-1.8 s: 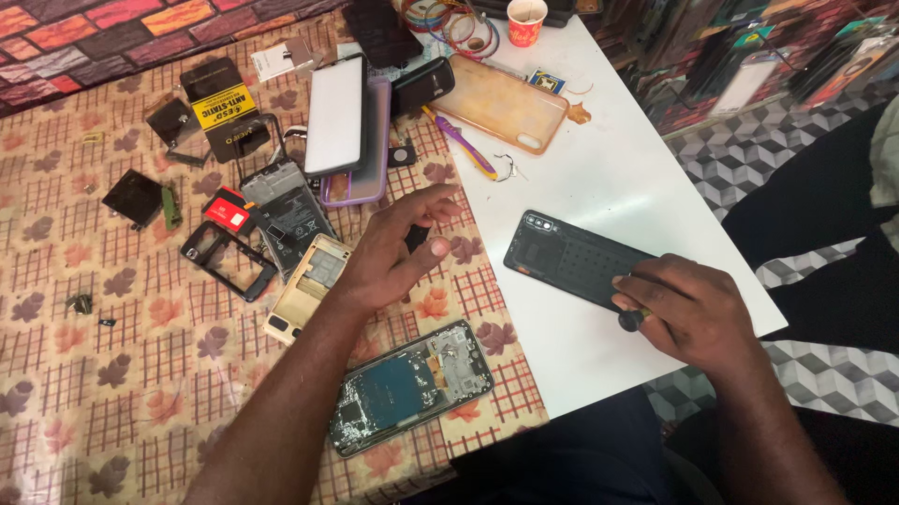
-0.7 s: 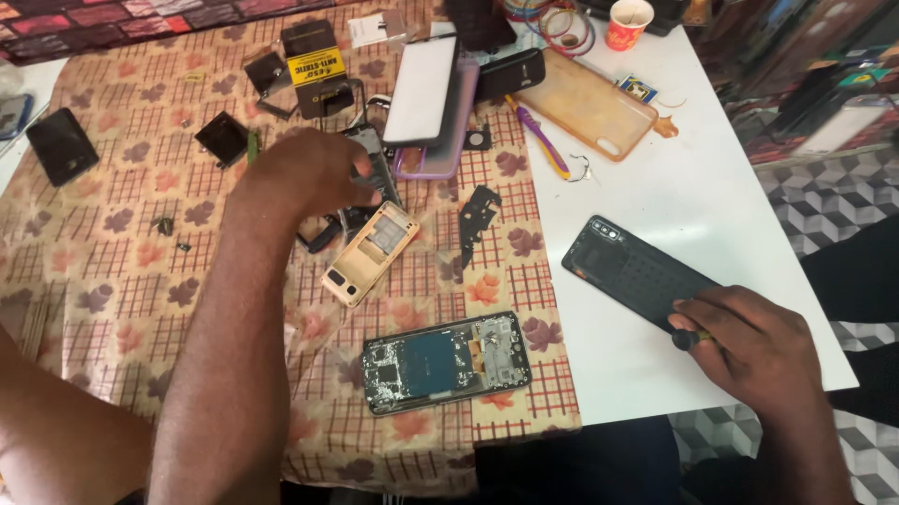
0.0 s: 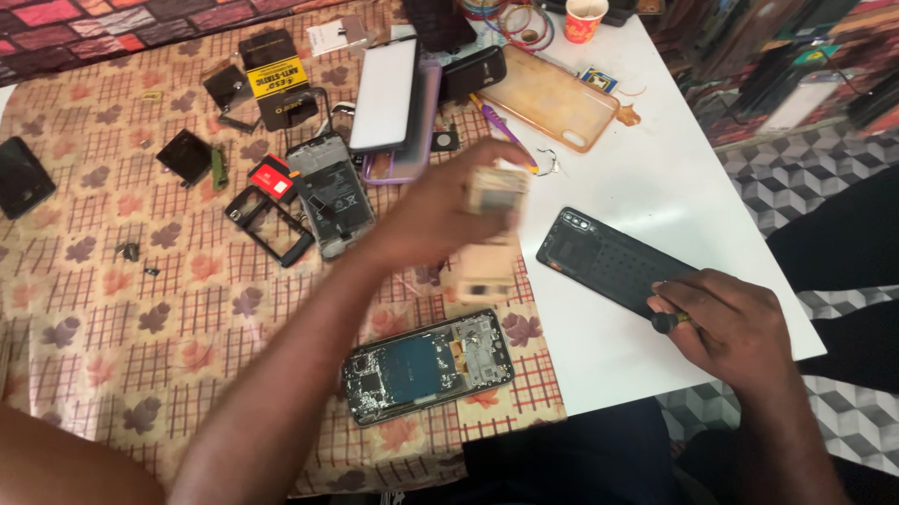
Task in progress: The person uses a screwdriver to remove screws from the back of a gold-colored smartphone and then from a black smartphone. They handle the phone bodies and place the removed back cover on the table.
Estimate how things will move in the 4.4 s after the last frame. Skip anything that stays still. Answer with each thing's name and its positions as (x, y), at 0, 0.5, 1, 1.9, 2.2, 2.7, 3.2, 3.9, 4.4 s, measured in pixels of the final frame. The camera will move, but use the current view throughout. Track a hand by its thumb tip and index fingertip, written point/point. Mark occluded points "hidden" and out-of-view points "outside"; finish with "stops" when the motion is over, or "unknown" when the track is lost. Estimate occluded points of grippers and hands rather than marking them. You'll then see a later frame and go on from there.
gold phone body: (492, 234) (579, 256) (581, 268) (542, 229) (570, 222) (549, 226) (547, 223) (537, 215) (538, 217)
black and green screwdriver: (667, 321) (641, 303) (639, 277) (588, 282) (585, 283) (712, 275) (657, 321) (575, 365) (568, 357)
left hand: (516, 221)/(520, 167) (552, 234)/(542, 210) (565, 273)/(580, 249) (543, 206)/(560, 176) (561, 214)/(573, 194) (550, 231)/(554, 208) (544, 199)/(569, 200) (525, 188)/(560, 190) (526, 194)/(554, 190)
right hand: (653, 303)/(661, 289) (598, 338)/(634, 252) (620, 296)/(603, 217) (557, 290)/(553, 242) (553, 290)/(555, 239) (746, 244)/(657, 267) (646, 331)/(636, 311) (552, 368)/(555, 343) (544, 358)/(546, 333)

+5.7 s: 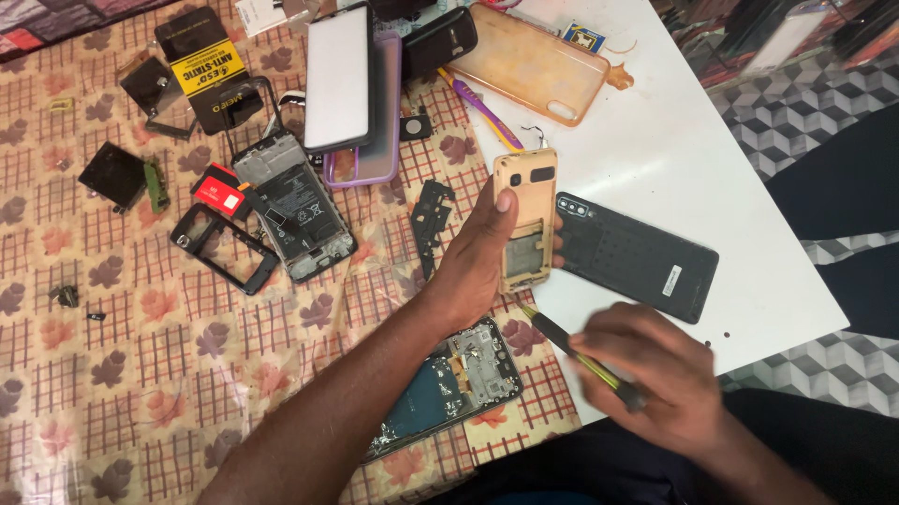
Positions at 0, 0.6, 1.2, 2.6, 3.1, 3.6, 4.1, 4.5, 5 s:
gold phone body: (525, 220) (507, 210) stops
black and green screwdriver: (579, 353) (471, 400) (469, 405) (612, 322) (609, 325) (606, 324) (623, 300) (616, 281) (613, 280)
left hand: (500, 189)/(535, 176) (488, 182)/(519, 174) (481, 179)/(517, 172) (507, 189)/(517, 172) (509, 189)/(521, 173) (510, 188)/(520, 172) (507, 182)/(508, 172) (519, 199)/(503, 173) (525, 205)/(502, 165)
right hand: (578, 374)/(580, 341) (495, 422)/(473, 389) (476, 439)/(454, 421) (602, 341)/(622, 319) (598, 340)/(615, 324) (593, 347)/(613, 329) (620, 310)/(666, 291) (608, 289)/(639, 264) (601, 293)/(661, 254)

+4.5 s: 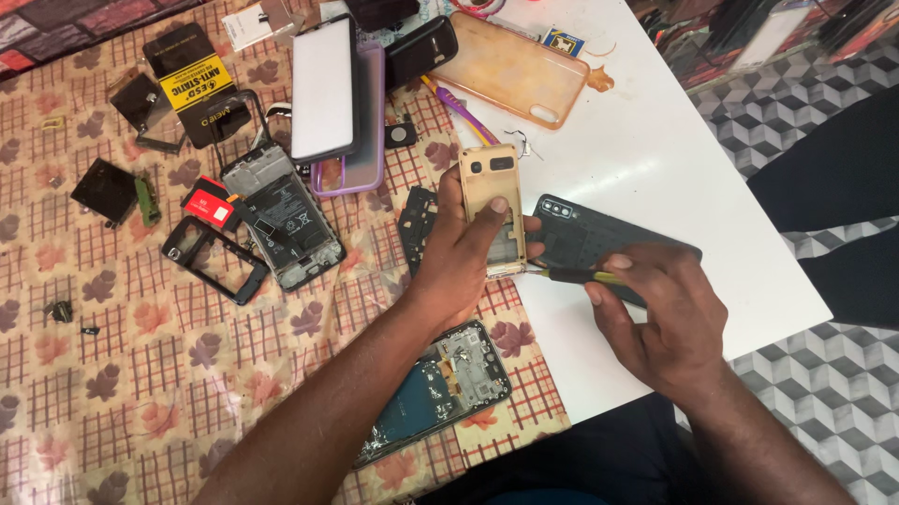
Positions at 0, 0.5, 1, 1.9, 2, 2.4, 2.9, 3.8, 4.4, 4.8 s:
black and green screwdriver: (597, 278) (593, 277) (591, 271) (592, 270) (594, 271) (593, 269) (590, 273) (597, 278) (616, 290) (630, 257)
left hand: (502, 201)/(487, 176) (509, 207)/(486, 168) (505, 204)/(487, 169) (506, 200)/(491, 168) (506, 202)/(490, 170) (507, 201)/(490, 165) (510, 201)/(493, 168) (510, 204)/(490, 165) (513, 208)/(499, 171) (522, 219)/(509, 177)
right hand: (590, 286)/(617, 260) (584, 290)/(636, 249) (589, 292)/(629, 260) (571, 291)/(631, 257) (574, 290)/(632, 260) (572, 291)/(630, 260) (564, 291)/(624, 264) (570, 293)/(635, 275) (597, 297)/(665, 292) (607, 270)/(690, 255)

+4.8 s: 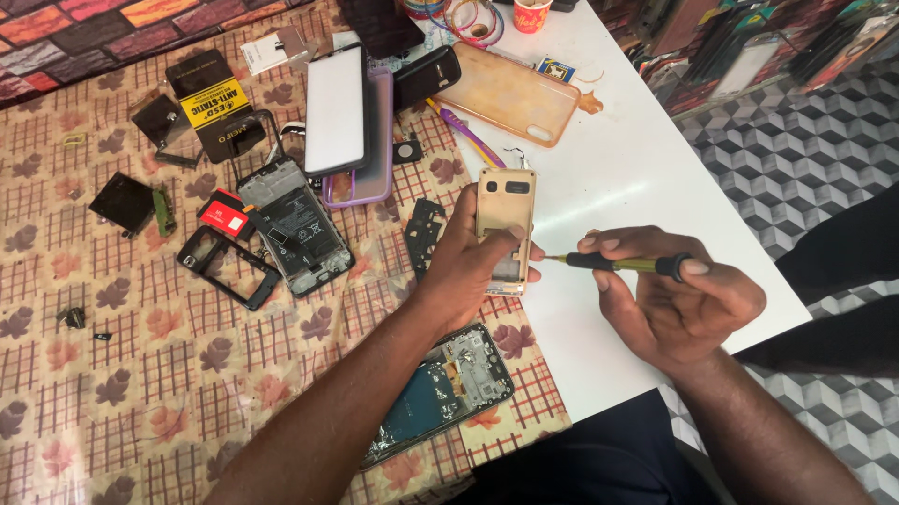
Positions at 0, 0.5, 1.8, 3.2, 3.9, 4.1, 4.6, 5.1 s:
gold phone body: (504, 231) (521, 235) (525, 235) (520, 253) (512, 255) (471, 244) (381, 215) (375, 238)
black and green screwdriver: (622, 262) (661, 209) (636, 221) (641, 200) (654, 206) (681, 192) hidden hidden
dark glossy phone back cover: (607, 246) (607, 246) (607, 246) (607, 246) (607, 246) (607, 246) (595, 206) (604, 210)
left hand: (523, 230)/(510, 192) (547, 249)/(528, 200) (550, 250)/(528, 201) (551, 270)/(535, 188) (546, 278)/(532, 192) (509, 254)/(488, 190) (421, 195)/(392, 155) (407, 216)/(388, 179)
right hand: (602, 276)/(676, 258) (636, 209)/(738, 205) (609, 225)/(700, 225) (616, 213)/(693, 175) (631, 215)/(716, 171) (657, 208)/(735, 140) (578, 244)/(606, 163) (627, 263)/(639, 177)

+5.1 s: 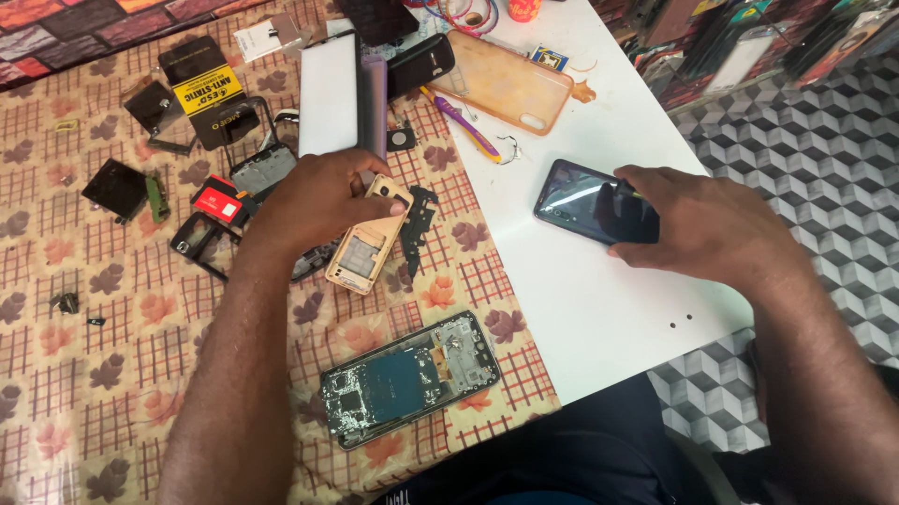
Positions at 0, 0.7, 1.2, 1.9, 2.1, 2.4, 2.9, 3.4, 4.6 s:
gold phone body: (369, 234) (364, 248) (356, 249) stops
black and green screwdriver: hidden hidden (608, 192) (597, 348) (587, 356) (578, 379) (600, 357) (602, 373) (622, 223)
dark glossy phone back cover: (598, 205) (574, 235) (561, 217) (493, 239) (491, 239) (492, 242) (504, 251) (508, 252) (536, 253)
black smartphone body: (598, 209) (574, 239) (560, 222) (493, 244) (491, 243) (491, 246) (502, 254) (507, 255) (533, 256)
left hand: (401, 212)/(382, 174) (413, 204)/(397, 154) (521, 213)/(472, 180) (497, 215)/(508, 202) (501, 218)/(512, 205) (506, 217)/(516, 207) (500, 217)/(533, 211) (502, 210)/(543, 214) (533, 218)/(543, 213)
right hand: (622, 258)/(634, 172) (593, 286)/(606, 203) (570, 265)/(602, 190) (567, 319)/(573, 308) (559, 313)/(569, 308) (549, 326)/(566, 319) (570, 332)/(574, 303) (579, 317)/(585, 312) (573, 246)/(570, 222)

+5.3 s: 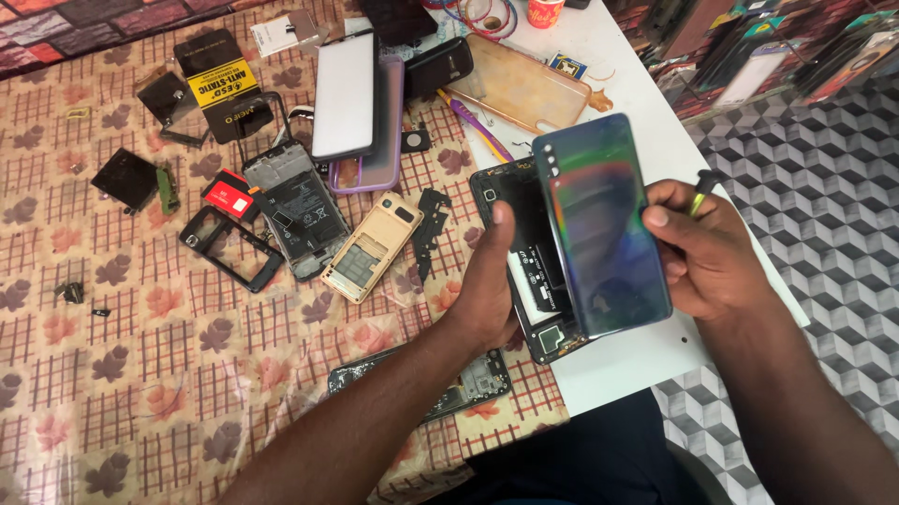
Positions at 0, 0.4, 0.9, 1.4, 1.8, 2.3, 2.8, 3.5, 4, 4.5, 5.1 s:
black and green screwdriver: (700, 199) (799, 161) (613, 191) (612, 189) (621, 192) (635, 206) (644, 196) (603, 311) (575, 326) (644, 200) (753, 276)
dark glossy phone back cover: (601, 226) (681, 138) (619, 141) (617, 140) (624, 149) (609, 174) (607, 159) (607, 159) (607, 159) (609, 155) (618, 217)
black smartphone body: (531, 262) (536, 254) (538, 253) (546, 257) (537, 249) (546, 252) (549, 253) (556, 279) (540, 288) (562, 300) (558, 293)
left hand: (496, 205)/(572, 212) (477, 195)/(565, 209) (480, 196)/(568, 207) (501, 193)/(566, 207) (491, 192)/(543, 201) (510, 201)/(532, 195) (520, 211)/(527, 190) (500, 167)/(495, 143) (472, 155)/(466, 120) (524, 330)/(555, 221) (509, 334)/(548, 237)
right hand: (654, 213)/(644, 209) (717, 156)/(733, 163) (624, 190)/(621, 168) (615, 193)/(610, 164) (626, 199)/(627, 177) (627, 216)/(617, 194) (608, 214)/(620, 172) (565, 351)/(605, 234) (542, 362)/(578, 257) (647, 210)/(635, 172) (695, 250)/(666, 250)

